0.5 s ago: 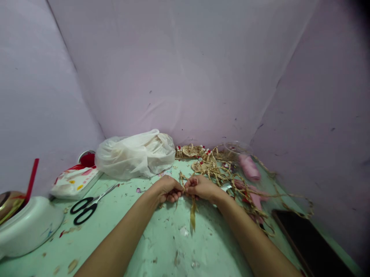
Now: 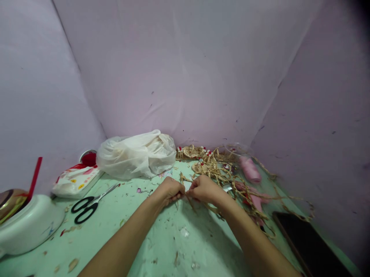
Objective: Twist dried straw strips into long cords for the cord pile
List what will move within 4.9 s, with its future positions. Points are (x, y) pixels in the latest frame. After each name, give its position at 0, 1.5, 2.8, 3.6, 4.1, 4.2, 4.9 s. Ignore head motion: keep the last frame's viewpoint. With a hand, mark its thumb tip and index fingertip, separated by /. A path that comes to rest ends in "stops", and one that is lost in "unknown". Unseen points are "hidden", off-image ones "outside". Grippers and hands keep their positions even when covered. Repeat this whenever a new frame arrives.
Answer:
dried straw strip being twisted into cord: (187, 194) (186, 188) (179, 196) (181, 195) (187, 197) stops
left hand: (184, 192)/(182, 194) (192, 205)/(189, 204) (183, 194)/(179, 196) (179, 199)/(179, 200) unknown

